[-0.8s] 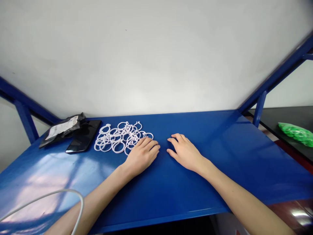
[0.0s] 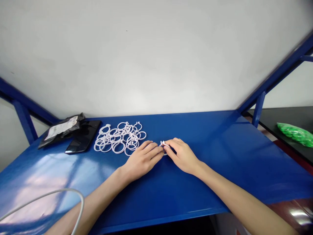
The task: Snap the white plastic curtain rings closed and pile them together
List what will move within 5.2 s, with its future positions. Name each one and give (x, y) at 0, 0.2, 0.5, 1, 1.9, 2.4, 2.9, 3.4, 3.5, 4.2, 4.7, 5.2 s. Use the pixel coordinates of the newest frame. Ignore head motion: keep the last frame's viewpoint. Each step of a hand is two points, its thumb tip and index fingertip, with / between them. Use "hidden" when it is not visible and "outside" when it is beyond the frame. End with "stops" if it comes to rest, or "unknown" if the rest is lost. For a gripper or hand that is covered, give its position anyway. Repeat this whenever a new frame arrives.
white plastic curtain ring: (164, 148) (163, 148) (161, 151) (158, 154) (159, 152) (161, 151) (161, 153) (185, 135) (186, 135) (189, 134) stops
white plastic curtain ring: hidden hidden hidden hidden hidden hidden (142, 135) (142, 136) (143, 135) (136, 127) (140, 129) (153, 138)
white plastic curtain ring: hidden hidden hidden hidden hidden hidden hidden hidden hidden (138, 137) (138, 138) (155, 146)
left hand: (160, 156)/(166, 154) (160, 155)/(164, 155) (157, 149)/(158, 146) (155, 148)/(160, 148) (158, 150)/(158, 151) (160, 152)/(161, 152) (161, 154)/(163, 155) (143, 138)/(144, 139) (144, 138)/(145, 140) (130, 126)/(132, 127) (135, 129)/(136, 130) (149, 139)/(149, 141)
right hand: (164, 146)/(162, 149) (164, 146)/(164, 152) (163, 149)/(164, 156) (164, 151)/(160, 146) (162, 149)/(162, 149) (163, 152)/(161, 153) (163, 154)/(161, 157) (181, 136)/(183, 135) (178, 137)/(180, 134) (167, 149)/(166, 144) (167, 149)/(166, 144) (155, 152)/(157, 154)

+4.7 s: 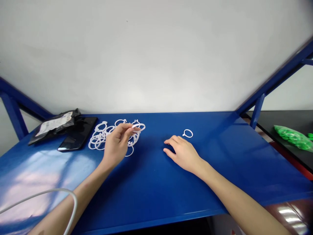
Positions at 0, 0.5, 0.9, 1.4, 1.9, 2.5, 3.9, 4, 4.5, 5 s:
white plastic curtain ring: (138, 127) (151, 137) (136, 124) (156, 145) (155, 146) (156, 148) (183, 132) (183, 128) stops
white plastic curtain ring: (136, 136) (153, 145) (145, 144) hidden hidden (140, 153) (144, 150) (150, 151) (157, 155) (158, 154)
left hand: (133, 127)/(134, 128) (147, 138)/(147, 140) (131, 127)/(133, 128) (152, 154)/(161, 155) (152, 145)/(154, 144) (154, 150)/(156, 150) (147, 154)/(144, 157) (153, 156)/(149, 159) (158, 161)/(155, 166) (154, 151)/(155, 149)
right hand: (165, 148)/(164, 144) (153, 151)/(155, 153) (152, 154)/(149, 147) (160, 144)/(158, 143) (158, 148)/(158, 148) (158, 149)/(158, 150) (180, 131)/(182, 130) (171, 138)/(171, 136) (157, 153)/(156, 149) (159, 151)/(156, 148)

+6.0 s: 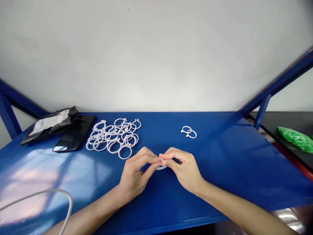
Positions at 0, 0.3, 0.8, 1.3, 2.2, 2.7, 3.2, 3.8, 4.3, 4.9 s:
white plastic curtain ring: (161, 164) (164, 147) (185, 135) (187, 138) stops
white plastic curtain ring: (125, 152) (125, 151) (125, 150) (145, 158) (158, 158) (159, 162) (185, 130) stops
white plastic curtain ring: hidden hidden hidden hidden hidden hidden hidden (153, 151) (162, 156) (158, 156)
left hand: (160, 161)/(161, 164) (147, 144)/(151, 145) (127, 145)/(128, 147) (142, 149)/(144, 152) (155, 156)/(157, 156) (157, 162)/(161, 162) (132, 137)/(135, 136) (153, 151)/(149, 153) (154, 165)/(165, 169) (155, 155)/(158, 155)
right hand: (161, 158)/(159, 165) (163, 148)/(162, 148) (178, 134)/(178, 132) (155, 161)/(156, 156) (159, 156)/(158, 158) (160, 163)/(159, 166) (184, 130)/(183, 131) (157, 158)/(155, 154) (161, 152)/(160, 151) (160, 157)/(158, 157)

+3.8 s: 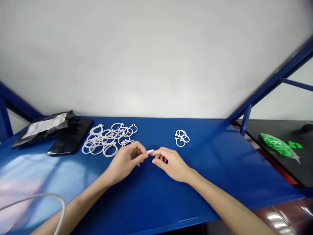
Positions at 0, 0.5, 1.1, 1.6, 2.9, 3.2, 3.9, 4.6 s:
white plastic curtain ring: (149, 152) (157, 158) (153, 157) (153, 160) (175, 137) stops
white plastic curtain ring: hidden (127, 146) (127, 146) (127, 146) (153, 160) (153, 160) (153, 160) (153, 163)
left hand: (149, 153)/(145, 155) (150, 166)/(159, 170) (151, 157)/(153, 157) (151, 161)/(155, 162) (153, 167)/(151, 171) (153, 168)/(153, 171) (150, 159)/(152, 160) (152, 163)/(154, 165)
right hand: (152, 160)/(151, 157) (156, 154)/(156, 154) (155, 159)/(153, 159) (155, 162)/(154, 166) (154, 155)/(152, 153) (154, 157)/(152, 154) (154, 160)/(152, 162) (154, 165)/(152, 168)

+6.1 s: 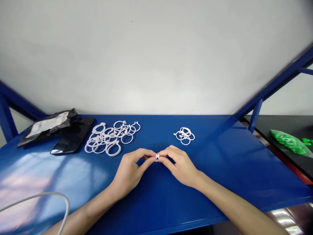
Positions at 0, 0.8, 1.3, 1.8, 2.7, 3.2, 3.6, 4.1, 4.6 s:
white plastic curtain ring: (157, 157) (158, 165) (183, 132) (187, 129) (187, 129) (187, 129) (187, 129) hidden hidden
white plastic curtain ring: (127, 138) (127, 138) (126, 138) (149, 150) (157, 158) (157, 163) (156, 160) (184, 135) (183, 135)
white plastic curtain ring: hidden hidden hidden (129, 140) (129, 140) (129, 140) (129, 140) (130, 140) (142, 142)
left hand: (154, 157)/(156, 158) (157, 167)/(159, 168) (131, 141)/(130, 142) (148, 156)/(150, 160) (153, 156)/(155, 156) (156, 162)/(157, 164) (154, 159)/(155, 160) (132, 143)/(130, 145) (128, 147)/(133, 148)
right hand: (159, 157)/(157, 159) (159, 167)/(159, 170) (179, 135)/(179, 135) (161, 152)/(159, 150) (159, 156)/(157, 159) (159, 163)/(157, 167) (158, 160)/(157, 162) (182, 135)/(184, 133) (162, 156)/(160, 150)

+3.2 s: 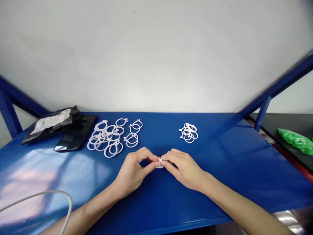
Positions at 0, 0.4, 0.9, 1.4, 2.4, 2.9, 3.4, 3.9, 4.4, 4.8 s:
white plastic curtain ring: (160, 163) (159, 159) (187, 133) (187, 134) hidden hidden hidden hidden hidden hidden
white plastic curtain ring: (132, 138) (132, 138) (132, 138) (144, 140) (160, 149) (160, 150) (163, 146) (158, 154) (161, 157) (162, 162)
white plastic curtain ring: (133, 142) (133, 142) (132, 142) (136, 140) (153, 150) (151, 148) (139, 143) stops
left hand: (159, 161)/(160, 163) (157, 158)/(158, 158) (134, 140)/(132, 143) (130, 145)/(135, 146) (154, 157)/(154, 162) (150, 155)/(148, 158) (140, 148)/(141, 150) (153, 150)/(154, 151) (158, 157)/(160, 158) (159, 162)/(161, 164)
right hand: (162, 162)/(160, 165) (161, 159)/(160, 160) (185, 133)/(187, 131) (164, 154)/(163, 148) (162, 155)/(163, 155) (164, 152)/(163, 154) (164, 151)/(164, 154) (163, 155)/(160, 153) (162, 158)/(160, 160) (163, 163)/(162, 167)

